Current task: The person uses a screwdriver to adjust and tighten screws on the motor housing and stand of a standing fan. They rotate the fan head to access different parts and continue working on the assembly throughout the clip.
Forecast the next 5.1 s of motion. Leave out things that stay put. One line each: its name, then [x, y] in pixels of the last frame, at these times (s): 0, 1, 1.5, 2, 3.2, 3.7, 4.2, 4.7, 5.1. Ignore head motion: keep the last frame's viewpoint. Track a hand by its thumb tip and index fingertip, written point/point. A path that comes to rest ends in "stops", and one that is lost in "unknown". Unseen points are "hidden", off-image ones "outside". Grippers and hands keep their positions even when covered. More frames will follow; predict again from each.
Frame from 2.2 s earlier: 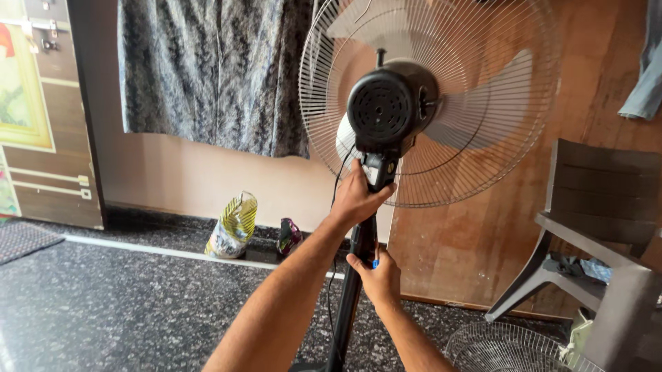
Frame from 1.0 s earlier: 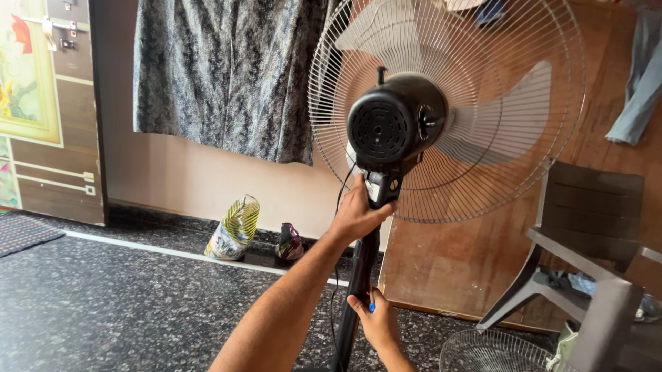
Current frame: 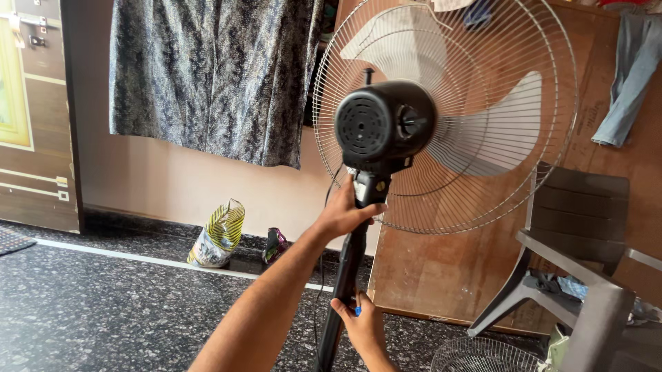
black standing fan: [385, 126] [373, 121] [382, 124] [392, 126] [389, 128] [391, 124] [394, 124] stops
blue-handled screwdriver: [358, 309] [351, 323] [356, 334] [359, 343] [419, 235] [423, 221] [419, 222] [415, 225] [417, 228]
left hand: [382, 210]/[361, 175] [387, 203]/[353, 190] [397, 210]/[365, 185] [402, 220]/[377, 196] [388, 240]/[371, 242] [383, 235]/[371, 235] [381, 235]/[371, 238] stops
right hand: [332, 301]/[345, 298] [326, 316]/[336, 315] [331, 326]/[341, 321] [334, 338]/[348, 332] [424, 259]/[418, 230] [439, 241]/[413, 209] [445, 240]/[413, 206] [439, 243]/[413, 208] [445, 249]/[414, 212]

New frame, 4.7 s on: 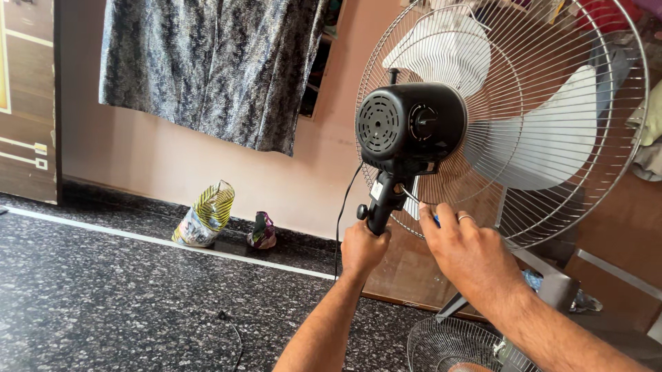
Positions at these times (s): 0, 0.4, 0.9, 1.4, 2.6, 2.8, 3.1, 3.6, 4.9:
blue-handled screwdriver: [431, 217] [432, 220] [427, 209] [425, 208] [428, 206] [429, 206] [429, 207] [436, 212] [378, 255]
left hand: [389, 228]/[379, 230] [389, 228]/[380, 232] [386, 227]/[376, 226] [384, 230]/[375, 226] [386, 231]/[377, 227] [386, 229]/[378, 226] [387, 231]/[377, 228] [387, 232]/[377, 225] [373, 219]/[368, 201]
right hand: [452, 233]/[431, 202] [455, 239]/[431, 206] [445, 226]/[430, 200] [442, 223]/[444, 208] [446, 218]/[456, 217] [450, 217]/[453, 209] [455, 226]/[455, 211] [445, 220]/[458, 223] [366, 242]/[375, 237]

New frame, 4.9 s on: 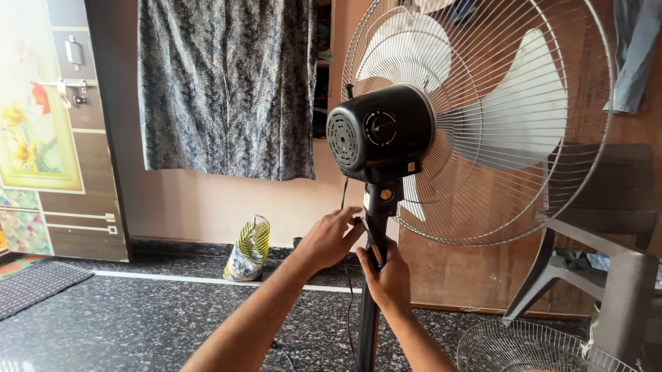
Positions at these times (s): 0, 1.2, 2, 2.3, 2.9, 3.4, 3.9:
blue-handled screwdriver: [378, 259] [389, 236] stops
left hand: [363, 225]/[359, 209] [365, 224]/[351, 220] [369, 222]/[352, 221] [357, 214]/[353, 224] [356, 207]/[352, 224] [356, 209]/[359, 231] [359, 225]/[358, 209]
right hand: [362, 248]/[375, 241] [352, 251]/[374, 253] stops

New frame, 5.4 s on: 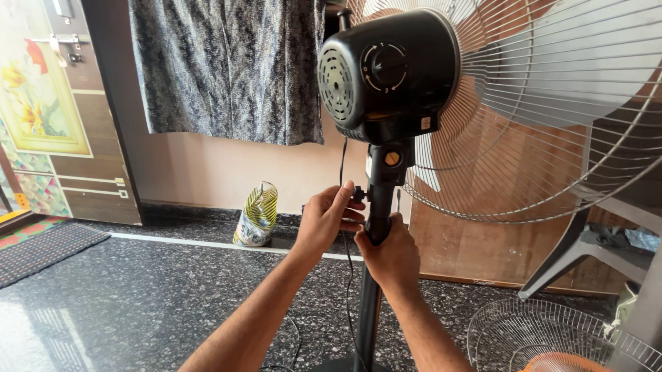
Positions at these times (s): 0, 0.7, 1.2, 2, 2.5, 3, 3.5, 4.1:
left hand: [348, 185]/[357, 195] [365, 204]/[358, 190] [359, 194]/[361, 207] [350, 193]/[350, 193] [360, 202]/[357, 192] [346, 198]/[350, 198] [364, 198]/[360, 201] [364, 199]/[361, 202]

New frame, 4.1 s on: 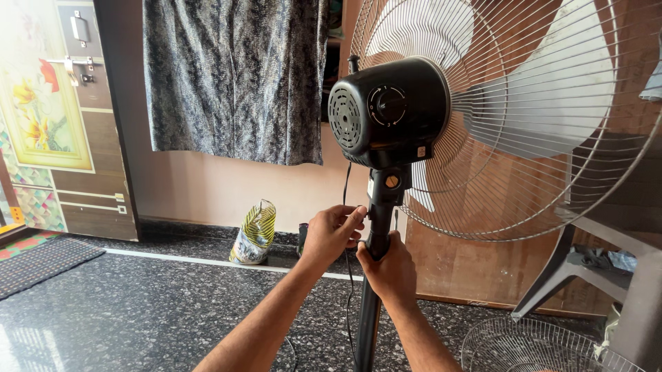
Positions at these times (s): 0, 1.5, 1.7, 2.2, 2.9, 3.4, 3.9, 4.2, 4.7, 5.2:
left hand: [363, 211]/[360, 214] [366, 218]/[361, 205] [366, 220]/[363, 201] [371, 222]/[355, 216] [376, 220]/[358, 224] [372, 225]/[353, 213] [369, 226]/[352, 215] [366, 223]/[354, 210] [376, 225]/[354, 215] [370, 231]/[352, 224]

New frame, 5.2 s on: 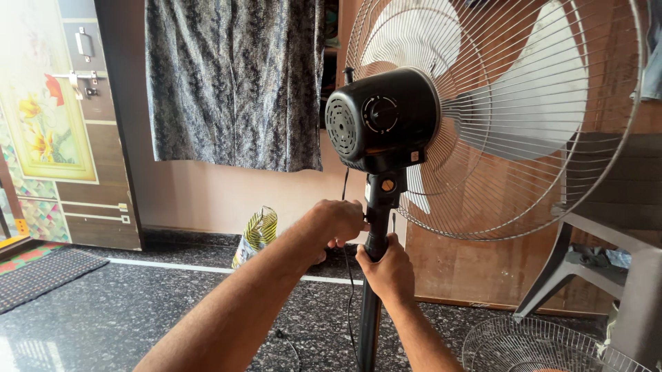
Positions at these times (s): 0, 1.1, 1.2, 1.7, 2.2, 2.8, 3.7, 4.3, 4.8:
blue-handled screwdriver: [394, 232] [394, 231] [393, 231] [394, 231] [392, 232] [392, 231] [393, 232] [392, 235] [422, 284]
left hand: [365, 231]/[348, 225] [359, 229]/[349, 216] [358, 230]/[348, 216] [357, 231]/[347, 218] [371, 230]/[360, 203] [361, 216]/[357, 209] [362, 226]/[351, 219] [363, 226]/[355, 217] [371, 267]/[366, 252]
right hand: [359, 249]/[378, 251] [359, 248]/[379, 251] [359, 248]/[379, 251] [360, 248]/[379, 251] [358, 248]/[377, 251] [358, 248]/[375, 250] [358, 248]/[377, 252] [356, 252]/[380, 248] [411, 260]/[404, 252]

